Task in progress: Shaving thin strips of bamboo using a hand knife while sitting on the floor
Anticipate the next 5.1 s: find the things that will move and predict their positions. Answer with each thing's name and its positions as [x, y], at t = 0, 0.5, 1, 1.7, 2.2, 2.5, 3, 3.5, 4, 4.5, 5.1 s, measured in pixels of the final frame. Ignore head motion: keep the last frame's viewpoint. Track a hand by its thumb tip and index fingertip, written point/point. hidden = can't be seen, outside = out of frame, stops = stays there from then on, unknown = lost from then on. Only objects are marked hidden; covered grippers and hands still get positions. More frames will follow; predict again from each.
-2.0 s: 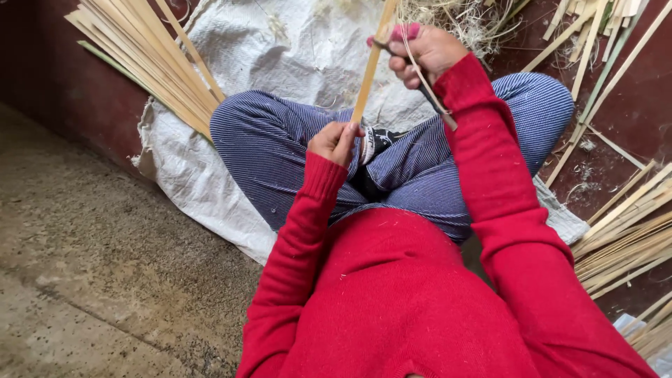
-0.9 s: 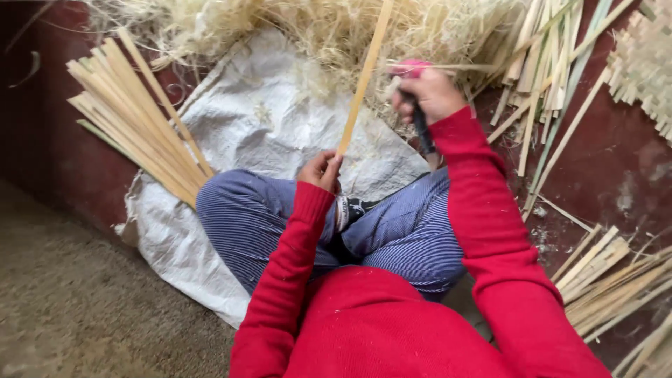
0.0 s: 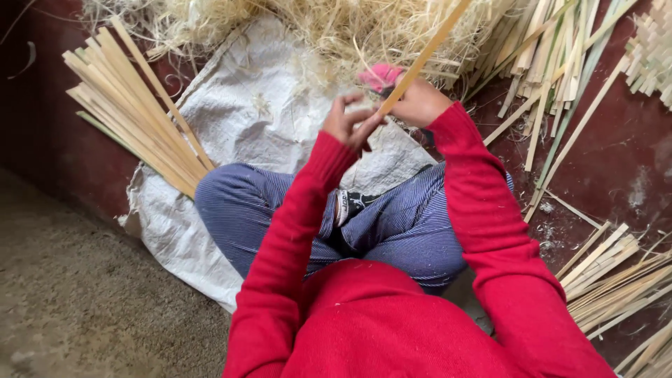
thin bamboo strip: [410, 76] [382, 95] [357, 113] [371, 81] [354, 137] [335, 150] [348, 121] [347, 139] [339, 125] [348, 144] [336, 135]
black-handled knife: [404, 110] [426, 119] [412, 120] [400, 131] [429, 115] [480, 74] [398, 130] [421, 106] [389, 142] [413, 115] [388, 137]
left hand: [376, 113]/[378, 119] outside/[257, 1] [343, 131]/[349, 135] [361, 112]/[362, 116] [345, 156]/[344, 158] [324, 179]/[329, 182] [342, 138]/[345, 145] [335, 171]/[339, 173] [330, 149]/[336, 154] [339, 170]/[343, 177] [329, 159]/[334, 163]
right hand: [366, 100]/[366, 87] [403, 70]/[396, 45] [388, 83]/[371, 63] [367, 105]/[360, 97] [391, 84]/[380, 75] [463, 34]/[457, 15] [365, 103]/[366, 96] [397, 66]/[390, 60] [355, 115]/[343, 109] [380, 82]/[382, 78] [354, 110]/[343, 100]

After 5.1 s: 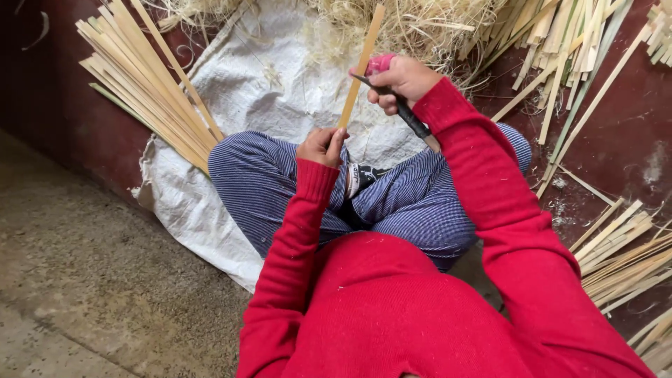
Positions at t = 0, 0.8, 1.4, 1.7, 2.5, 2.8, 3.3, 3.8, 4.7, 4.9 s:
thin bamboo strip: [349, 107] [337, 127] [349, 118] [358, 129] [354, 92] [350, 98] [355, 119] [339, 97] [350, 104] [355, 119]
black-handled knife: [402, 108] [427, 84] [406, 104] [441, 78] [403, 105] [396, 110] [430, 90] [429, 99] [400, 116] [423, 97]
left hand: [341, 132]/[346, 137] [328, 154]/[332, 157] [341, 145]/[346, 147] [343, 161]/[345, 166] [345, 111]/[352, 116] [344, 110]/[347, 115] [342, 139]/[343, 142] [327, 129]/[335, 137] [340, 132]/[349, 141] [343, 147]/[351, 157]
right hand: [368, 79]/[356, 70] [408, 37]/[402, 38] [373, 71]/[362, 66] [425, 23]/[424, 28] [368, 78]/[355, 73] [361, 88]/[353, 73] [394, 58]/[385, 46] [405, 54]/[394, 44] [366, 88]/[364, 86] [387, 68]/[388, 61]

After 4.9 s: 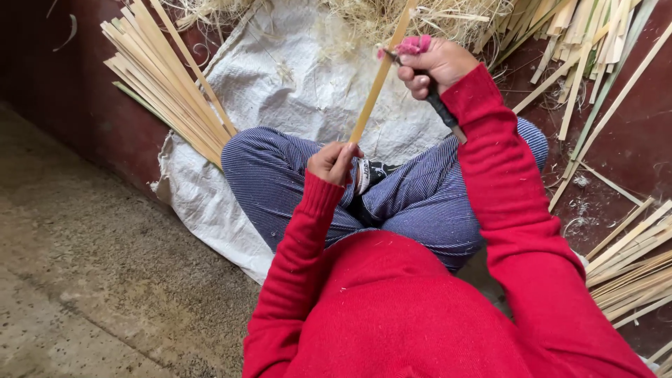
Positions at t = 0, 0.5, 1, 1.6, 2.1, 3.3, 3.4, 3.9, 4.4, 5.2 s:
thin bamboo strip: [363, 118] [356, 103] [365, 87] [361, 89] [373, 110] [364, 104] [361, 103] [365, 120] [356, 117] [363, 92]
black-handled knife: [432, 94] [435, 98] [413, 114] [406, 120] [463, 73] [420, 112] [407, 123] [427, 105] [451, 86] [408, 120]
left hand: [351, 145]/[359, 155] [340, 148]/[348, 156] [356, 111]/[362, 118] [353, 112]/[359, 120] [359, 134]/[365, 142] [355, 127]/[358, 131] [355, 123]/[354, 125] [357, 140]/[355, 144] [351, 143]/[345, 144] [357, 107]/[362, 121]
right hand: [396, 66]/[396, 59] [414, 57]/[402, 46] [377, 87]/[377, 83] [370, 100]/[355, 96] [443, 20]/[450, 20] [389, 82]/[375, 75] [372, 93]/[358, 87] [393, 73]/[391, 61] [440, 29]/[433, 29] [375, 91]/[376, 90]

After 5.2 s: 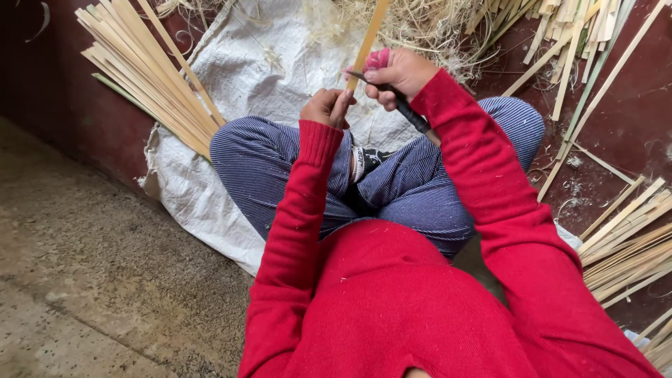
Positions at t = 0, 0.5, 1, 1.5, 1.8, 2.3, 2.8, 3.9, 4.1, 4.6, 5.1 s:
thin bamboo strip: [355, 76] [365, 110] [352, 84] [350, 111] [354, 122] [344, 93] [352, 103] [366, 81] [381, 73] [363, 140] [370, 122]
black-handled knife: [401, 103] [470, 51] [399, 105] [426, 83] [444, 72] [426, 86] [408, 96] [417, 92] [418, 91] [420, 97] [427, 62]
left hand: [349, 91]/[355, 105] [349, 132]/[350, 143] [348, 101]/[345, 104] [345, 122]/[342, 127] [348, 135]/[346, 138] [331, 125]/[335, 134] [342, 126]/[344, 132] [373, 86]/[364, 76] [385, 80]/[381, 89] [384, 21]/[380, 8] [379, 89]/[379, 85]
right hand: [366, 74]/[368, 73] outside [365, 78]/[355, 71] [392, 52]/[385, 35] [413, 37]/[402, 20] [397, 43]/[389, 32] [370, 71]/[364, 57] [385, 54]/[381, 55] [386, 46]/[379, 36] [394, 43]/[378, 45] [420, 6]/outside

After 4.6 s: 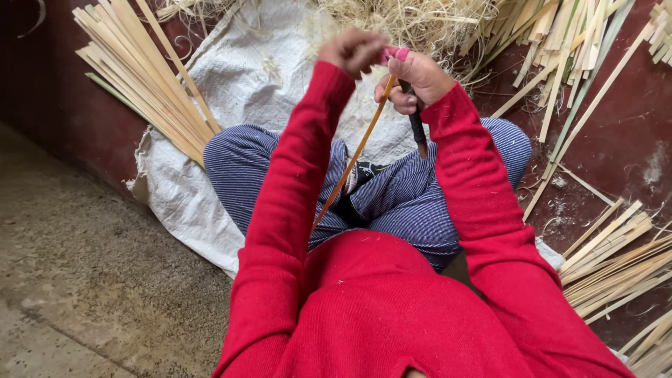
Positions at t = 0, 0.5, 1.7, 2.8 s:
thin bamboo strip: [357, 152] [364, 135] [352, 95] [350, 36]
black-handled knife: [414, 113] [422, 81] [401, 109] [393, 119]
left hand: [381, 39]/[378, 26] [374, 103]/[374, 100] [350, 101]/[348, 112] [366, 76]/[353, 56]
right hand: [390, 61]/[375, 62] [416, 27]/[415, 21] [379, 74]/[366, 60] [365, 69]/[359, 78]

